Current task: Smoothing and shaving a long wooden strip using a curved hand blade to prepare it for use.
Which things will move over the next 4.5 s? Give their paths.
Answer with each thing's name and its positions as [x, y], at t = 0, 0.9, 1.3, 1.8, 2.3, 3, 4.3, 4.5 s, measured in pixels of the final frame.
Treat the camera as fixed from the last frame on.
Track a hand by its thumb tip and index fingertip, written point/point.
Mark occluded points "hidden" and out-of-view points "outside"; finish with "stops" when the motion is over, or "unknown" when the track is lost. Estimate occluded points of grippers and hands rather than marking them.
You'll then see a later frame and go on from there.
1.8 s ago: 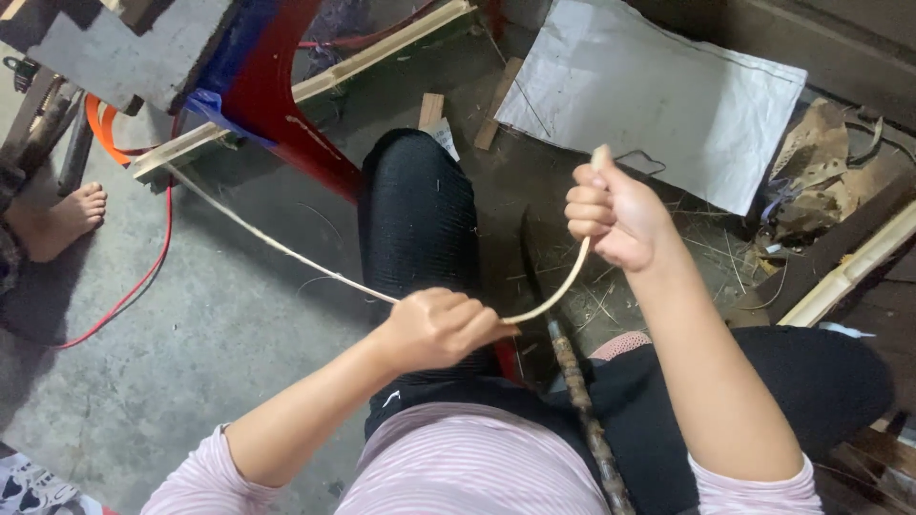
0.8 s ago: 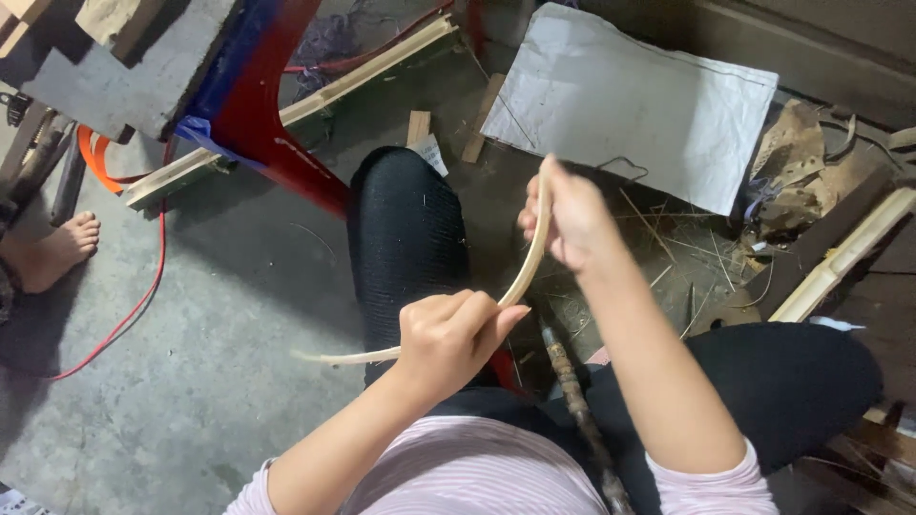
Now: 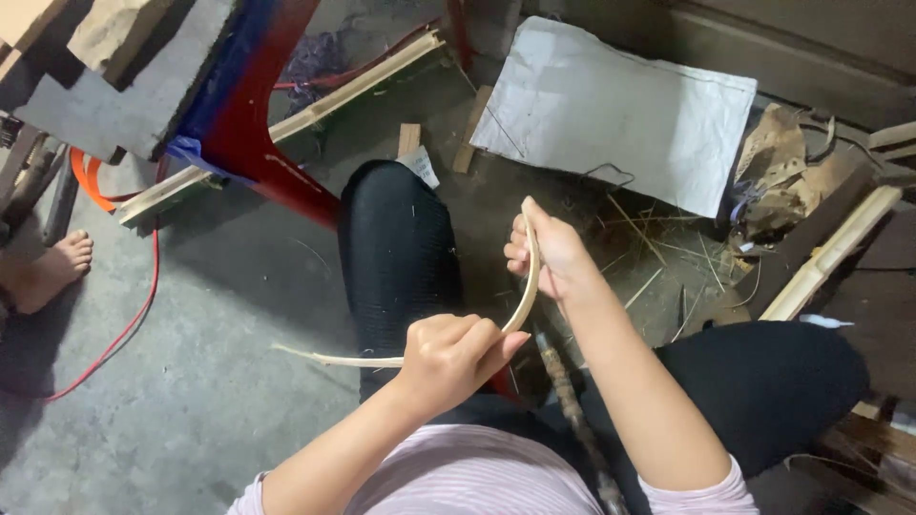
long thin bamboo strip: [494, 335] [439, 245] [441, 260] [488, 256] [497, 305] [508, 312] [514, 335] [508, 306]
curved blade with long wooden handle: [558, 375] [548, 336] [548, 334] [635, 280] [543, 342] [541, 350] [567, 340] [542, 354]
left hand: [519, 333]/[490, 347] [443, 243]/[444, 278] [447, 255]/[460, 256] [492, 258]/[497, 261] [514, 291]/[532, 291] [512, 313]/[520, 320] [513, 343]/[521, 340] [507, 315]/[513, 312]
right hand: [536, 188]/[535, 228] [527, 291]/[538, 296] [532, 293]/[528, 297] [643, 271]/[622, 267] [523, 337]/[540, 321] [522, 339]/[537, 354] [550, 325]/[561, 337] [529, 347]/[546, 353]

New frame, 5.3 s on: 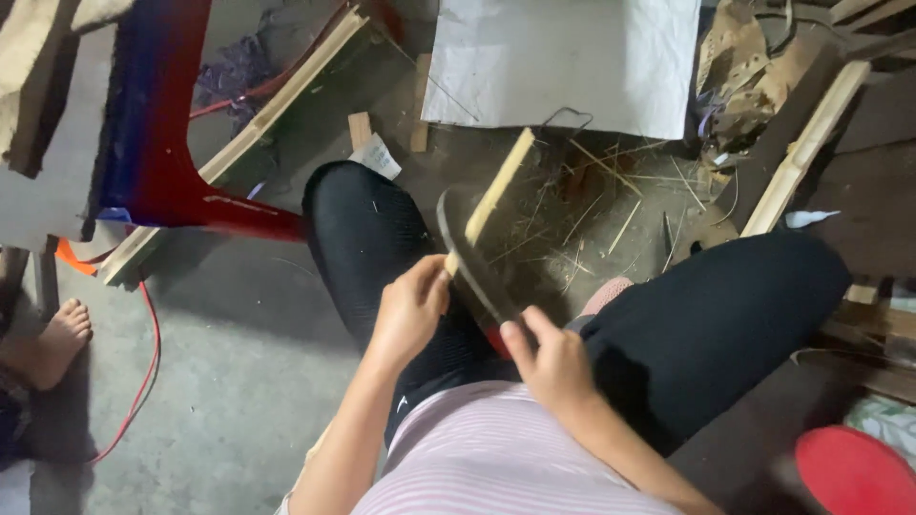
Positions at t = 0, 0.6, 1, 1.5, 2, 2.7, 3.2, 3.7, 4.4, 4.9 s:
long thin bamboo strip: [449, 269] [452, 284] [452, 285] [446, 298] [467, 323] [460, 304] [462, 284] [455, 287] [453, 301] [456, 266]
curved blade with long wooden handle: [515, 323] [521, 313] [513, 330] [506, 332] [533, 307] [526, 304] [517, 326] [511, 333] [543, 290] [551, 318]
left hand: [444, 278]/[453, 269] [446, 288]/[461, 274] [456, 282]/[466, 287] [451, 291]/[462, 280] [453, 330]/[467, 321] [455, 308]/[460, 291] [466, 279]/[480, 276] [463, 281]/[473, 282] [451, 311]/[468, 315] [457, 266]/[469, 275]
right hand: [504, 326]/[517, 328] [508, 319]/[523, 316] [486, 330]/[511, 327] [488, 342]/[513, 327] [509, 307]/[530, 313] [504, 309]/[522, 317] [499, 332]/[520, 318] [494, 339]/[517, 322] [536, 287]/[548, 303] [551, 325]/[559, 339]

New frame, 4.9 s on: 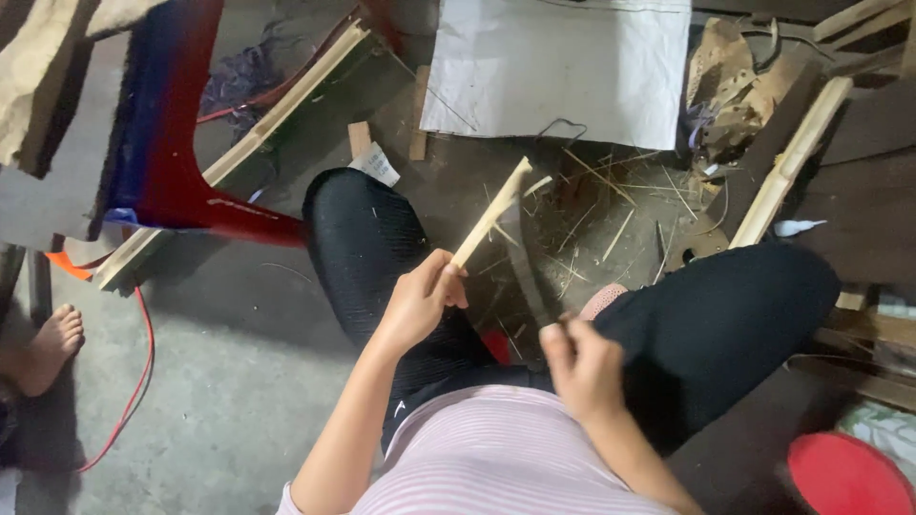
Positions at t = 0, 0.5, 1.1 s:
long thin bamboo strip: [454, 267] [446, 284] [447, 308]
curved blade with long wooden handle: [545, 320] [509, 333] [509, 333]
left hand: [455, 267]/[467, 277] [454, 272]/[465, 272] [461, 303]/[469, 285]
right hand: [545, 327]/[553, 341] [494, 337]/[516, 323] [492, 339]/[514, 328]

